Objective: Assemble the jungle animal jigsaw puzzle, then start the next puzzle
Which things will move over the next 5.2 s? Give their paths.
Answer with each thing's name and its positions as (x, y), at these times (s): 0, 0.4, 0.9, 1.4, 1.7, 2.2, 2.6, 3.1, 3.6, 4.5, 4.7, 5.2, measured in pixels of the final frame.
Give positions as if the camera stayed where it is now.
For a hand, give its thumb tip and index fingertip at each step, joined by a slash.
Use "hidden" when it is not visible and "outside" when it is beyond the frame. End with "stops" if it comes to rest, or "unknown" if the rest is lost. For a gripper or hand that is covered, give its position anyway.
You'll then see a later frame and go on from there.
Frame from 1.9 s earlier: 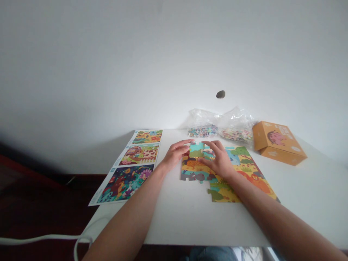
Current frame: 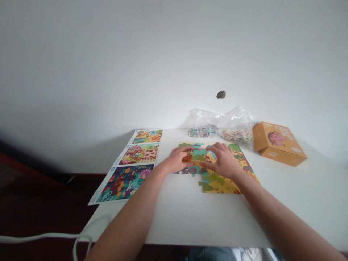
teal and green puzzle section: (199, 154) hidden hidden hidden hidden hidden hidden (192, 154) (195, 155) (192, 161) (192, 164) (190, 170)
left hand: (193, 164)/(197, 155) (189, 161)/(195, 158) (187, 159)/(195, 157) (193, 167)/(194, 157) (192, 177)/(194, 158) (191, 176)/(193, 159) (195, 166)/(196, 157) (191, 160)/(194, 152) (192, 158)/(197, 148) (189, 153)/(193, 150) (187, 156)/(191, 154) (187, 158)/(191, 159)
right hand: (201, 163)/(206, 150) (203, 172)/(204, 160) (199, 190)/(199, 175) (200, 194)/(193, 176) (201, 189)/(196, 174) (208, 181)/(200, 183) (205, 178)/(197, 179) (204, 162)/(203, 163) (200, 163)/(198, 150) (197, 167)/(195, 154) (194, 172)/(192, 158) (189, 179)/(192, 168)

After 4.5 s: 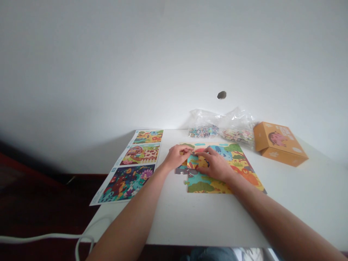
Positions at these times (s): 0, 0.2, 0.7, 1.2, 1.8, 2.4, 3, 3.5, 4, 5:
jungle animal jigsaw puzzle: (220, 170) (220, 170) (220, 170) (220, 170) (220, 170) (220, 170) (220, 170) (220, 170) (229, 176) (213, 180)
teal and green puzzle section: (193, 161) (193, 165) (191, 170) (182, 184) (182, 184) (175, 203) stops
orange puzzle box: (279, 144) (279, 144) (279, 144) (279, 144) (279, 144) (279, 144) (279, 144) (278, 139) (281, 140) (296, 144)
left hand: (190, 153)/(194, 151) (188, 156)/(192, 155) (188, 158)/(192, 159) (187, 158)/(189, 155) (188, 158)/(189, 155) (188, 157)/(188, 156) (187, 158)/(189, 156) (191, 176)/(196, 159) (192, 182)/(198, 162) (198, 173)/(195, 158)
right hand: (199, 168)/(196, 154) (195, 173)/(193, 159) (190, 179)/(193, 168) (182, 194)/(184, 179) (184, 193)/(183, 177) (186, 190)/(180, 173) (187, 191)/(182, 186) (257, 139)/(277, 135) unknown

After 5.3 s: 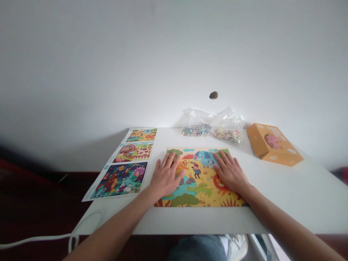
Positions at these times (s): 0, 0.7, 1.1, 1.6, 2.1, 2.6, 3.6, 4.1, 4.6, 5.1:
jungle animal jigsaw puzzle: (200, 176) (200, 177) (200, 177) (200, 177) (200, 177) (200, 177) (220, 182) (275, 182) (275, 163) (274, 149)
orange puzzle box: (273, 144) (273, 144) (273, 144) (273, 144) (273, 144) (277, 135) (162, 139) (164, 140) stops
left hand: (183, 170)/(180, 157) (188, 155)/(190, 147) (189, 155)/(189, 147) (192, 160)/(187, 145) (188, 165)/(190, 149) (190, 165)/(192, 151) (148, 137)/(160, 131) (149, 137)/(160, 130) stops
right hand: (215, 166)/(215, 155) (224, 154)/(217, 156) (230, 155)/(223, 176) (210, 174)/(207, 162) (256, 144)/(283, 140) (273, 143)/(296, 144) (197, 189)/(203, 167) (255, 188)/(253, 167) unknown

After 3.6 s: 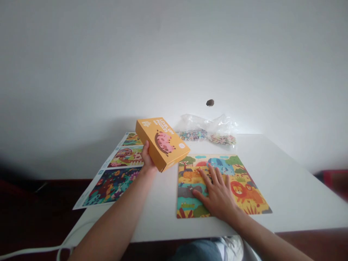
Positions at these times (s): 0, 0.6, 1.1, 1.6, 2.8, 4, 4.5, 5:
jungle animal jigsaw puzzle: (219, 184) (268, 183) (267, 166) (267, 153) (248, 149) stops
orange puzzle box: (162, 143) (164, 144) (165, 143) (167, 143) (171, 143) hidden (258, 146) (258, 146)
left hand: (148, 140)/(159, 135) (149, 141)/(159, 134) (150, 140)/(160, 134) (151, 139)/(161, 133) (160, 141)/(165, 136) (175, 147)/(179, 140) (173, 147)/(177, 140) (172, 146)/(176, 140)
right hand: (196, 192)/(201, 171) (250, 190)/(248, 171) unknown

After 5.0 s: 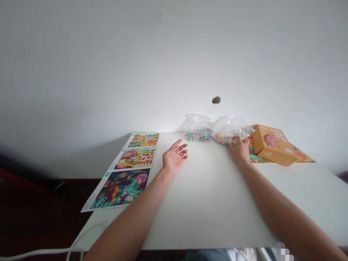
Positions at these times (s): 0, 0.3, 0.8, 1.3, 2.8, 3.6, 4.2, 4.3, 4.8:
clear plastic bag: (231, 132) (231, 131) (214, 133) (192, 144) (200, 163) (199, 168) (195, 171) stops
pile of pink and yellow puzzle pieces: (228, 139) (228, 138) (213, 141) (194, 150) (203, 166) (203, 172) (199, 174) stops
left hand: (178, 146)/(181, 140) (178, 147)/(182, 140) (182, 144)/(188, 144) (187, 148)/(186, 141) (190, 158)/(188, 148) (208, 181)/(208, 160) (207, 178)/(208, 166) (207, 179)/(207, 168) (208, 182)/(204, 171)
right hand: (229, 145)/(232, 139) (232, 145)/(232, 141) (220, 150)/(226, 152) (206, 152)/(207, 147) (211, 152)/(211, 156) (206, 152)/(205, 154) (205, 154)/(208, 161) (205, 154)/(209, 161) (207, 151)/(209, 156)

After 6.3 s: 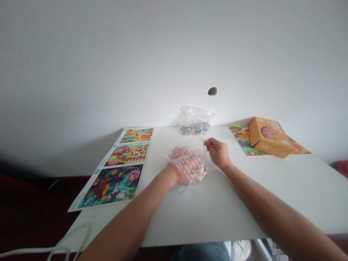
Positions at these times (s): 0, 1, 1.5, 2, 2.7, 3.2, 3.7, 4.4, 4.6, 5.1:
clear plastic bag: (190, 164) (196, 159) (196, 157) (200, 156) (203, 149) (209, 149) (253, 123) (246, 130) stops
pile of pink and yellow puzzle pieces: (191, 169) (190, 171) (189, 170) (187, 170) (184, 167) (178, 165) (178, 165) (181, 170) (182, 172) (185, 166)
left hand: (200, 172)/(200, 162) (203, 173)/(203, 170) (202, 174)/(203, 172) (198, 172)/(201, 171) (204, 172)/(204, 169) (199, 170)/(196, 170) (197, 168)/(194, 169) (175, 152)/(180, 151) (179, 157)/(184, 156) (182, 154)/(183, 158)
right hand: (207, 142)/(207, 149) (213, 137)/(215, 144) (211, 139)/(211, 148) (218, 135)/(217, 144) (219, 134)/(218, 143) (227, 131)/(225, 139) (270, 131)/(272, 126) (233, 133)/(250, 118) (189, 168)/(197, 143) (187, 178)/(184, 161)

